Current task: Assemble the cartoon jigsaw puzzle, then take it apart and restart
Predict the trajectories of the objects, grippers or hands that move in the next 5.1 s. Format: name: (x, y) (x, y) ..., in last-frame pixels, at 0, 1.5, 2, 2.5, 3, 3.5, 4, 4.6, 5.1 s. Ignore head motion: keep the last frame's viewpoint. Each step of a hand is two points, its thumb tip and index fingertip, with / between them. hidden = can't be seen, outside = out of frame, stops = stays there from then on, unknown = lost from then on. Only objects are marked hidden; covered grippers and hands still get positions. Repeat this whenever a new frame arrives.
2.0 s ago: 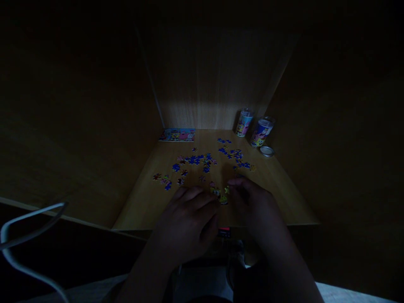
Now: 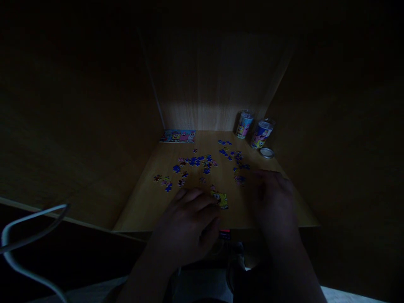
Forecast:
yellow and pink jigsaw piece: (165, 181) hidden hidden hidden hidden (190, 183) (213, 197) (214, 197) (216, 190)
left hand: (217, 219)/(223, 216) (162, 186)/(164, 186) (163, 183)/(161, 183) (161, 183)/(159, 184) (160, 183)/(159, 185) (182, 187)/(185, 187) (207, 200)/(210, 197) (207, 201)/(215, 199) (202, 194)/(208, 192)
right hand: (260, 190)/(252, 175) (232, 201)/(218, 197) (231, 201)/(217, 198) (247, 188)/(242, 184) (246, 186)/(243, 184) (243, 186)/(241, 178) (219, 201)/(216, 195) (220, 201)/(216, 198) (221, 196)/(221, 194)

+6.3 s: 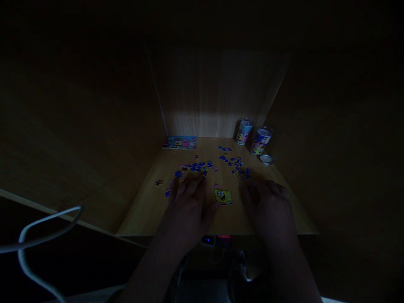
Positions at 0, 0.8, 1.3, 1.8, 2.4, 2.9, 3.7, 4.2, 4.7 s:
left hand: (215, 203)/(210, 181) (208, 196)/(203, 187) (208, 196)/(201, 186) (209, 200)/(209, 189) (212, 205)/(215, 193) (212, 206)/(215, 200) (221, 218)/(225, 201) (217, 212)/(220, 202) (217, 212)/(219, 205)
right hand: (246, 188)/(248, 189) (245, 188)/(247, 189) (246, 187)/(247, 188) (239, 191)/(240, 180) (238, 191)/(241, 177) (239, 191)/(244, 176) (235, 191)/(231, 174) (230, 184)/(229, 168) (230, 182)/(235, 182)

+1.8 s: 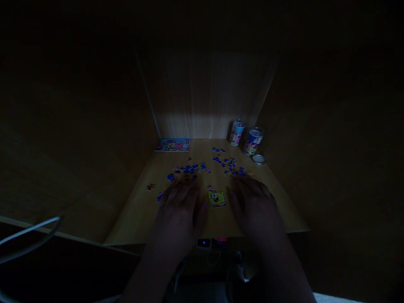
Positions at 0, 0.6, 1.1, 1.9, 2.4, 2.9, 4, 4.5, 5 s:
left hand: (202, 203)/(203, 192) (205, 208)/(208, 196) (205, 210)/(209, 203) (214, 221)/(219, 203) (211, 215)/(213, 205) (210, 215)/(212, 208) (211, 218)/(216, 210) (212, 222)/(218, 212) (212, 224)/(218, 212)
right hand: (233, 192)/(234, 181) (232, 193)/(235, 178) (233, 192)/(237, 178) (228, 192)/(224, 176) (224, 185)/(222, 169) (223, 184)/(229, 184) (225, 188)/(223, 189) (222, 190)/(218, 192) (221, 190)/(217, 190)

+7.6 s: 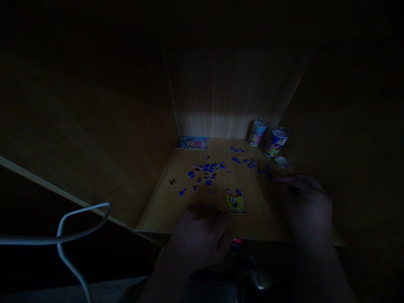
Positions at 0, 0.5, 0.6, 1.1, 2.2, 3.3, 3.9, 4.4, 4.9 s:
brown and pink jigsaw piece: (173, 182) hidden hidden hidden (233, 193) stops
left hand: (221, 228)/(225, 228) (183, 191)/(188, 186) (174, 187)/(177, 182) (173, 182)/(173, 184) (225, 209)/(238, 208) (225, 210)/(238, 210) (226, 210)/(238, 210) (227, 208)/(238, 209) (236, 216)/(247, 211)
right hand: (284, 183)/(277, 181) (282, 183)/(278, 182) (280, 183)/(275, 182) (276, 183)/(271, 182) (241, 193)/(235, 194) (240, 195)/(233, 194) (239, 194)/(231, 194) (247, 189)/(240, 189) (278, 186)/(269, 183)

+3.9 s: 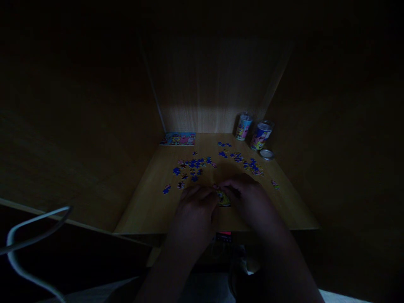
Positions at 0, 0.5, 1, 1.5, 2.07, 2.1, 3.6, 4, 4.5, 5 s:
dark blue and white jigsaw piece: (181, 184) (181, 184) (181, 184) (181, 184) (181, 184) (181, 184) (181, 184) (182, 185) (182, 184) (211, 190)
left hand: (211, 205)/(222, 205) (212, 204)/(223, 204) (220, 211)/(231, 205) (227, 226)/(226, 230) (226, 228)/(223, 235) (226, 228)/(223, 235) (220, 224)/(222, 229) (177, 187)/(182, 183) (178, 187)/(177, 187) (205, 191)/(206, 193)
right hand: (224, 189)/(216, 190) (232, 184)/(224, 184) (260, 179)/(253, 177) (253, 179)/(250, 176) (251, 183)/(249, 184) (251, 183)/(248, 184) (250, 184)/(250, 183) (250, 183)/(250, 182) (248, 184)/(248, 182) (218, 191)/(217, 189)

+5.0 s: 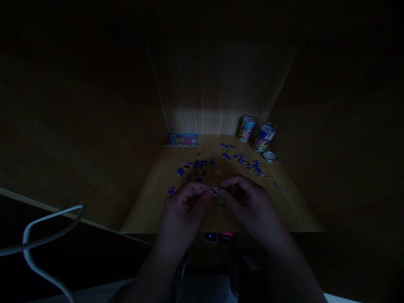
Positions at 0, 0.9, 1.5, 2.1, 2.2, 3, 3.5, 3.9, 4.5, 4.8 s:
dark blue and white jigsaw piece: (215, 191) (223, 186) stops
left hand: (210, 192)/(211, 194) (235, 218)/(237, 210) (234, 218)/(236, 213) (240, 230)/(242, 225) (251, 249)/(241, 255) (176, 189)/(170, 192) (176, 193)/(177, 196) (196, 195)/(203, 197) (195, 194)/(204, 192) (204, 187)/(207, 188)
right hand: (222, 191)/(221, 189) (229, 186)/(221, 187) (226, 187)/(220, 189) (237, 182)/(232, 182) (239, 183)/(234, 184) (241, 182)/(236, 183) (240, 183)/(235, 184) (238, 185)/(232, 185) (234, 186)/(228, 190) (228, 190)/(225, 192)

